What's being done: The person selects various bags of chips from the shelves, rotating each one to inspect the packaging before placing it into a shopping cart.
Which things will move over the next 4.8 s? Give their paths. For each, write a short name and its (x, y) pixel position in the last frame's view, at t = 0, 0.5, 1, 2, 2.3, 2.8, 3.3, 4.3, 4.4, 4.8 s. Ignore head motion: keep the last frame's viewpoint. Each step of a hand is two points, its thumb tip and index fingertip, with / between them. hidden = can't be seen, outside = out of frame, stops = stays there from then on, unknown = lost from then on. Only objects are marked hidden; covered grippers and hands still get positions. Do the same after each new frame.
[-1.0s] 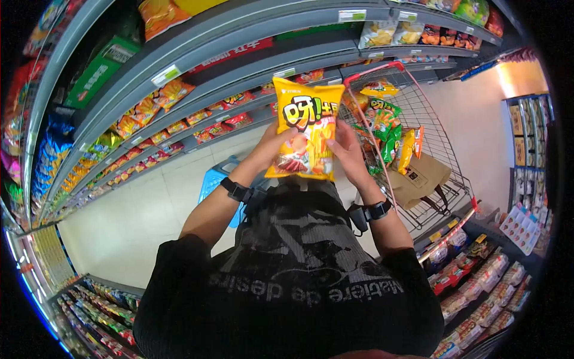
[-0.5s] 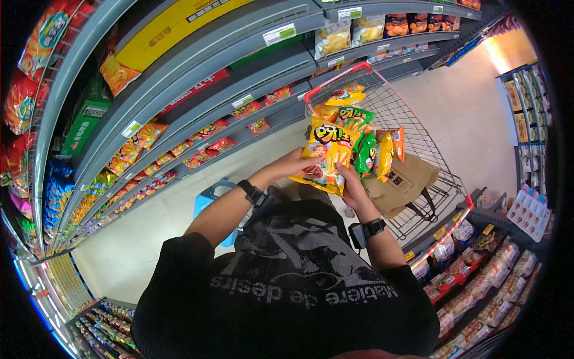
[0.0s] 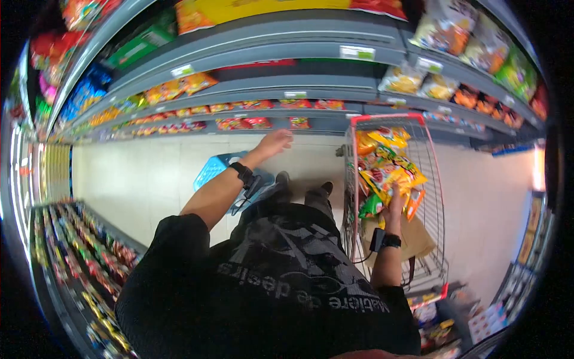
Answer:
orange chip bag: (197, 83) (197, 83) (197, 83) (199, 86) (193, 99) (222, 137) (280, 172) (352, 195) (352, 195) (365, 185)
left hand: (290, 138)/(291, 134) (215, 117)/(217, 117) (175, 76)/(176, 77) (181, 92)/(183, 93) (181, 106)/(180, 107) (181, 138)/(186, 115) (273, 151)/(280, 143) (351, 188)/(353, 177) (350, 189)/(353, 177) (343, 185)/(347, 157)
right hand: (396, 184)/(397, 180) (394, 180)/(406, 181) (327, 168)/(338, 160) (286, 155)/(287, 150) (245, 143)/(252, 127) (221, 144)/(231, 127) (283, 192)/(304, 164) (366, 200)/(361, 191) (366, 201)/(360, 191) (370, 188)/(373, 179)

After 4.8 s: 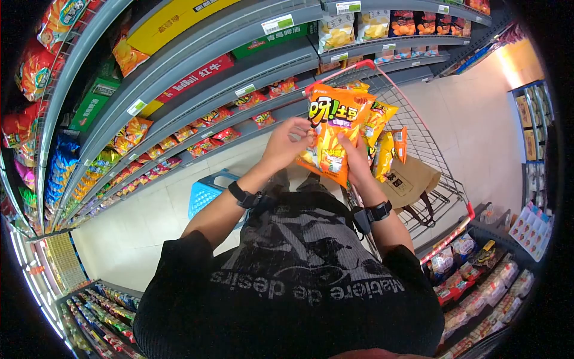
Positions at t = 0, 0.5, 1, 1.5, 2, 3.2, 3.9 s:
orange chip bag: (334, 133) (320, 135) (329, 138) (327, 133) (354, 116) (376, 157) (319, 142)
left hand: (314, 142)/(306, 116) (311, 148)/(306, 119) (315, 152)/(316, 126) (325, 125)/(324, 122) (336, 133)/(329, 112) (250, 134)/(253, 130) (115, 137)/(113, 137)
right hand: (341, 133)/(341, 126) (352, 131)/(359, 104) (359, 134)/(355, 111) (349, 131)/(335, 133) (351, 130)/(359, 117) (388, 143)/(402, 138) (274, 113)/(272, 106)

